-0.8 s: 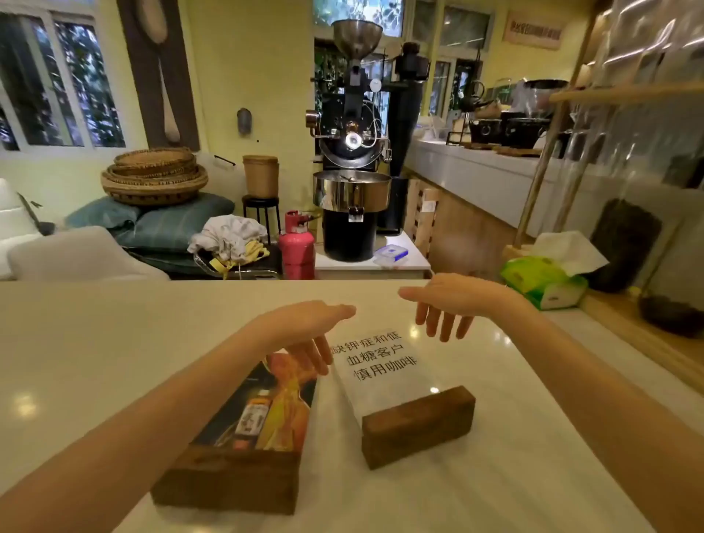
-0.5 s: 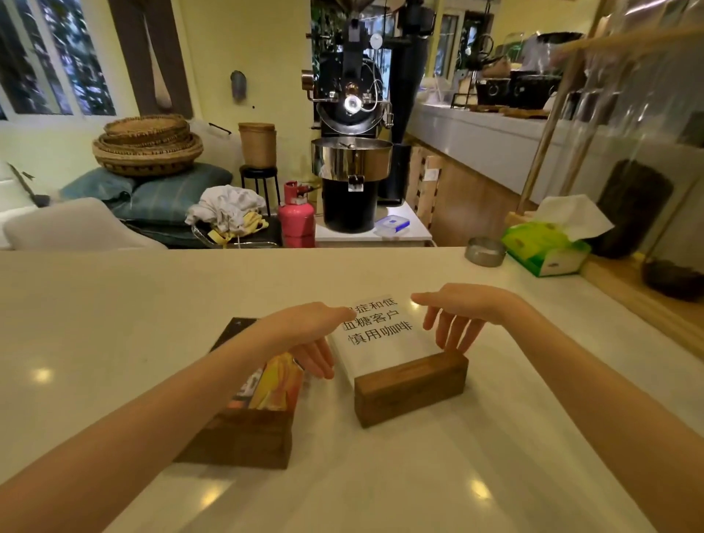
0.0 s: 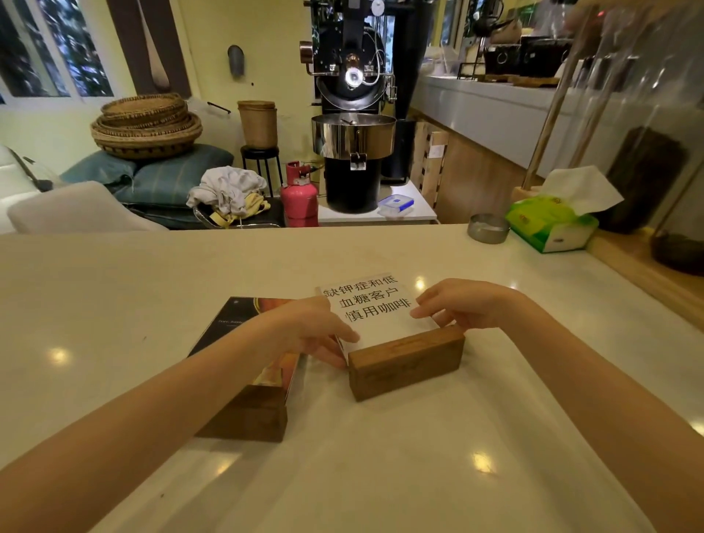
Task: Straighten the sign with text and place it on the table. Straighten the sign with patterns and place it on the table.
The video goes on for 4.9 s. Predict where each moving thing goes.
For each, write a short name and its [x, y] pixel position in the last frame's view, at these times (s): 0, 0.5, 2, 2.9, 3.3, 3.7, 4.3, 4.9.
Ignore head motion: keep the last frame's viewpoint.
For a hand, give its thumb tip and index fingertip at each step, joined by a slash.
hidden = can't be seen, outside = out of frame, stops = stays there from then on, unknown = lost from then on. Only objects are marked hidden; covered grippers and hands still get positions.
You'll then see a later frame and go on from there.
white text sign with wooden base: [387, 327] [380, 276] [382, 262] stops
orange and black patterned sign with wooden base: [251, 368] [251, 368] [253, 359] [250, 294] [263, 273] [274, 272] stops
left hand: [357, 343]/[351, 330] [354, 298]/[344, 260] [242, 305]/[235, 304] [199, 313]/[202, 280] [218, 290]/[213, 246] [234, 286]/[228, 249] [259, 297]/[221, 246] [261, 275]/[227, 236]
right hand: [408, 316]/[409, 309] [404, 289]/[412, 261] [324, 336]/[331, 339] [261, 319]/[283, 285] [275, 306]/[295, 271] [287, 305]/[303, 273] [423, 259]/[449, 242] [413, 268]/[411, 235]

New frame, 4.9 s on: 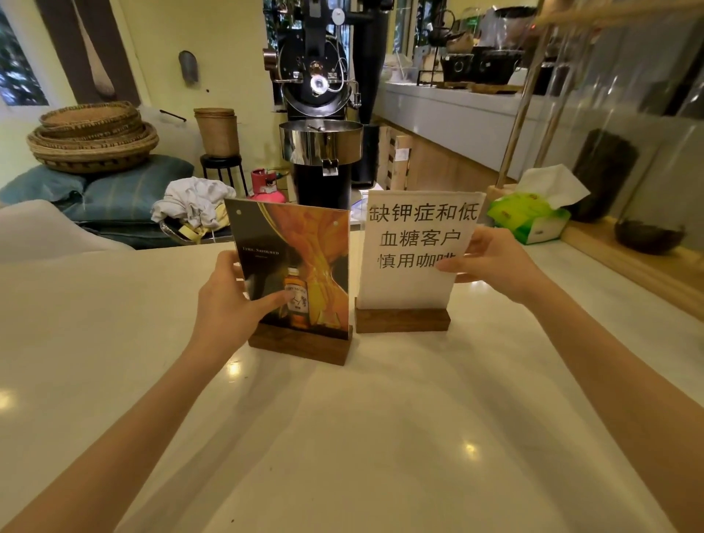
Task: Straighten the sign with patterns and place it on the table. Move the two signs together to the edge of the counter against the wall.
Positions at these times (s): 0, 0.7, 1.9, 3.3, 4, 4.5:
white text sign with wooden base: [416, 262] [558, 252] outside stops
orange and black patterned sign with wooden base: [296, 281] [427, 237] [594, 215] [620, 212] stops
left hand: [292, 285]/[250, 250] [419, 240]/[390, 214] [584, 209]/[565, 191] [598, 266]/[589, 236] [598, 270]/[592, 249] [599, 271]/[590, 250]
right hand: [437, 267]/[433, 237] [582, 262]/[582, 234] outside outside outside outside

